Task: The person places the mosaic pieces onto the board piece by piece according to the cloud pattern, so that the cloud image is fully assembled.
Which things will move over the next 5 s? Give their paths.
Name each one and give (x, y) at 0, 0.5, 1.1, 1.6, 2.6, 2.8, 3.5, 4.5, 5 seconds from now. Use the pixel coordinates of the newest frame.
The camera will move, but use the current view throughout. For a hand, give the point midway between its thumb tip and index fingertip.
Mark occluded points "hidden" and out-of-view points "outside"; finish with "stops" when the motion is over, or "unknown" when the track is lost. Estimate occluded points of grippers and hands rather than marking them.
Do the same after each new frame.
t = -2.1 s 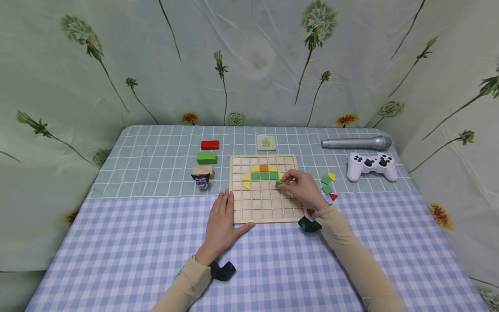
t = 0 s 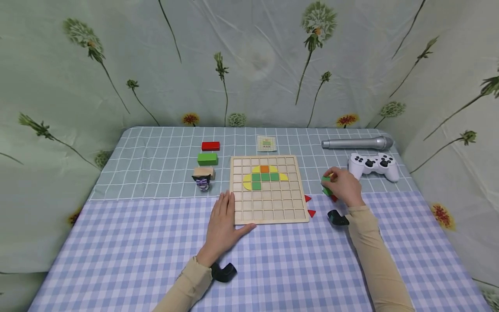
green square tile: (325, 180) (326, 179) (312, 178) (272, 181) (266, 185) stops
green square tile: (327, 191) (327, 191) (327, 191) (327, 191) (327, 191) (327, 191) (327, 191) (277, 185) (275, 185)
right hand: (323, 181) (323, 180) (309, 180) (272, 183) (276, 184) (300, 182) (328, 192) (278, 185) (273, 184)

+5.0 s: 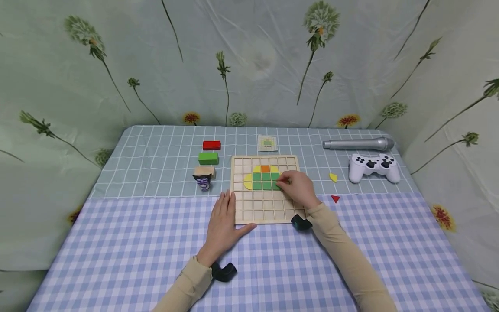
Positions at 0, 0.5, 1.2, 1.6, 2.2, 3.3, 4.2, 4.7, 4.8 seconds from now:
yellow quarter-circle tile: (333, 177) (333, 177) (333, 175) (326, 180) (319, 180) (284, 184) stops
right hand: (274, 184) (287, 182) (334, 177) (327, 182) (317, 179) (285, 184) (306, 199) (309, 193) (309, 193)

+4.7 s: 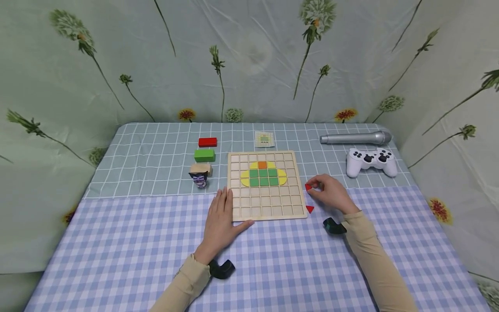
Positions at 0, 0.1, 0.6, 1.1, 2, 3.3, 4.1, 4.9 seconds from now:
red triangle tile: (308, 186) (308, 186) (303, 184) (263, 192) (255, 194) stops
red triangle tile: (310, 209) (310, 209) (310, 209) (310, 209) (310, 209) (311, 207) (281, 189) (265, 193)
right hand: (307, 189) (307, 189) (301, 187) (262, 193) (254, 193) (309, 211) (279, 192) (262, 192)

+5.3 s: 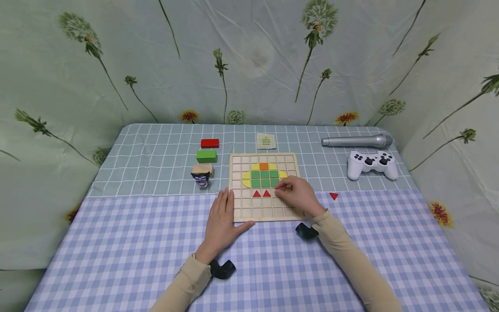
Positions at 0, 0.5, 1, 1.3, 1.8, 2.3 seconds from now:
red triangle tile: (334, 196) (334, 195) (334, 194) (332, 195) (307, 188) (280, 191)
right hand: (274, 192) (321, 185) (333, 197) (331, 197) (305, 191) (278, 193)

